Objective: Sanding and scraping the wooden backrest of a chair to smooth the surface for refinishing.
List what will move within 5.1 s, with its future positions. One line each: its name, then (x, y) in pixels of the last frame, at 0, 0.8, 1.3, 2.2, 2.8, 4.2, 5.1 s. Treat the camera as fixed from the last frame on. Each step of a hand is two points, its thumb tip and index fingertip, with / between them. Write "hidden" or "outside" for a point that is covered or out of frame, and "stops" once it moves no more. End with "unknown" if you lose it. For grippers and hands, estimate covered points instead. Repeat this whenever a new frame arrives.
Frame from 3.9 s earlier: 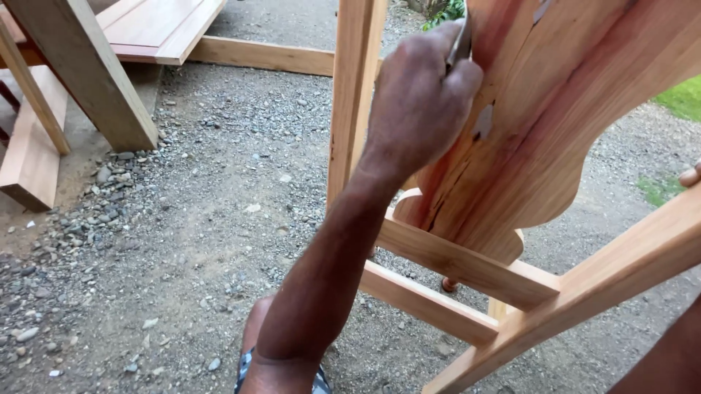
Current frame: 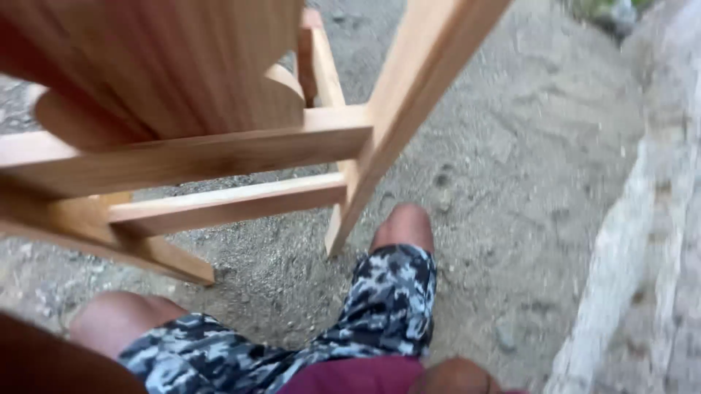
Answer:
folded dark sandpaper: hidden hidden (9, 108) (310, 136) (315, 139) (302, 140) (307, 139)

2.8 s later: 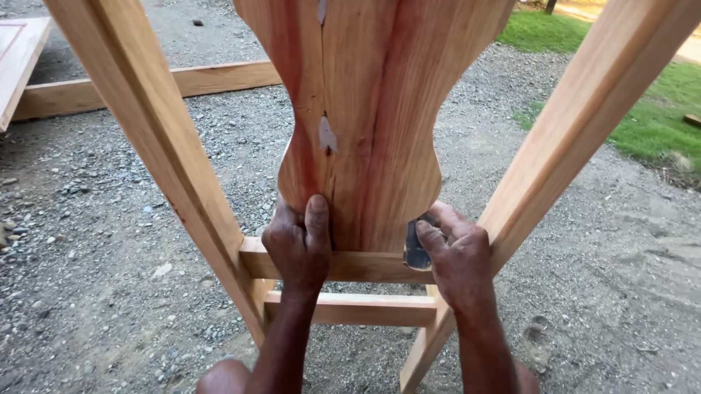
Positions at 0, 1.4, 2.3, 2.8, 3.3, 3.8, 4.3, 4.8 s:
right hand: (423, 222)/(422, 211) (409, 252)/(420, 221) (409, 250)/(415, 224) (409, 244)/(416, 224) (407, 252)/(418, 223) (410, 245)/(418, 227) stops

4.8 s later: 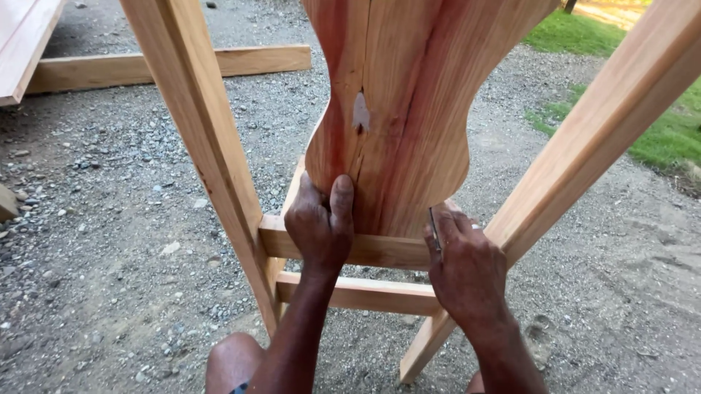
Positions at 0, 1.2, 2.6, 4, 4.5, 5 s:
folded dark sandpaper: (434, 228) (441, 230) (443, 242) (447, 244) (448, 236) (449, 236)
right hand: (428, 225)/(436, 216) (434, 233)/(435, 216) (436, 247)/(443, 213) (440, 250)/(448, 221) (443, 246)/(455, 218) (441, 240)/(455, 214)

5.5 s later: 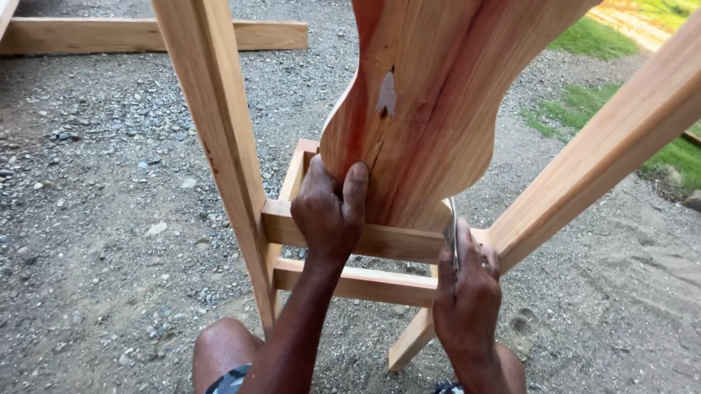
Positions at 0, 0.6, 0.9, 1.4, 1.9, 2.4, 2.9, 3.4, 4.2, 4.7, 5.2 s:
folded dark sandpaper: (453, 234) (452, 236) (452, 238) (446, 224) (446, 231) (443, 224) (442, 221) (434, 229) (436, 225) stops
right hand: (449, 248)/(464, 217) (445, 250)/(460, 219) (446, 247)/(458, 220) (442, 237)/(455, 219) (442, 243)/(456, 219) (439, 224)/(449, 202) (437, 222)/(445, 204) (431, 234)/(445, 200) (441, 233)/(447, 195) stops

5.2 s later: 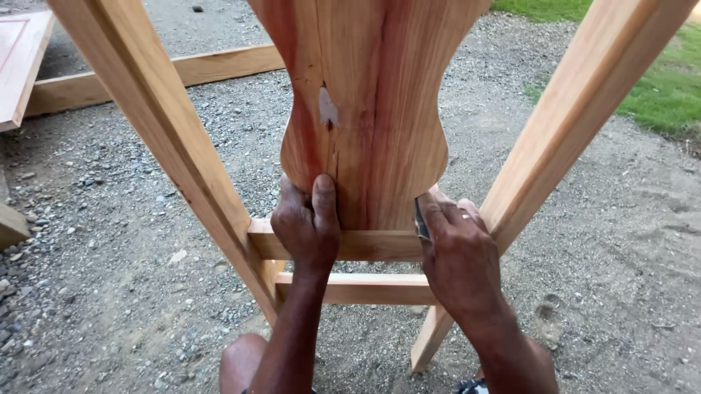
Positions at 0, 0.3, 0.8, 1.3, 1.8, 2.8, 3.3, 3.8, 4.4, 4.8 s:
folded dark sandpaper: (421, 220) (421, 219) (422, 216) (429, 232) (423, 215) (432, 227) (433, 223) (434, 235) (454, 200) (451, 204)
right hand: (426, 226)/(426, 194) (424, 227)/(424, 194) (417, 220)/(420, 200) (425, 235)/(431, 203) (419, 222)/(422, 201) (426, 235)/(440, 215) (425, 224)/(438, 205) (427, 241)/(443, 218) (457, 197)/(445, 193) (467, 200)/(466, 175)

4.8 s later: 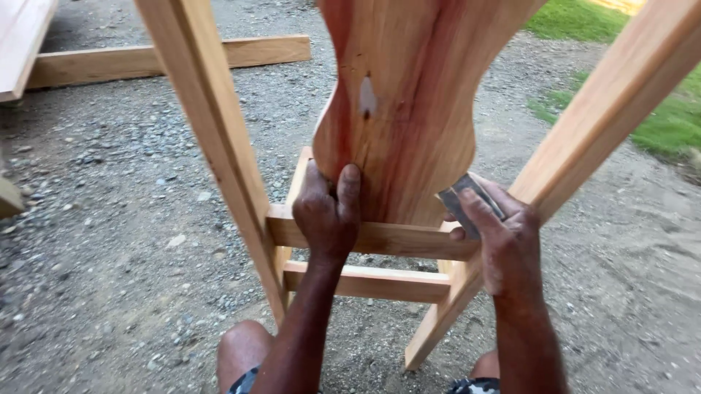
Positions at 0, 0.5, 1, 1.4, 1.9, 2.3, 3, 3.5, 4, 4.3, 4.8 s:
left hand: (354, 166)/(334, 166) (373, 167)/(353, 165) (373, 163)/(351, 162) (373, 164)/(352, 168) (375, 165)/(352, 167) (378, 168)/(354, 168) (379, 167)/(356, 172) (376, 168)/(351, 163) (364, 165)/(345, 170) (361, 165)/(342, 168) (359, 167)/(340, 170)
right hand: (486, 200)/(484, 177) (467, 192)/(459, 171) (477, 194)/(457, 205) (476, 196)/(463, 208) (474, 211)/(464, 210) (479, 207)/(469, 214) (480, 222)/(471, 212) (471, 201)/(467, 207) (450, 209)/(460, 173) (444, 212)/(466, 173) (440, 202)/(456, 163)

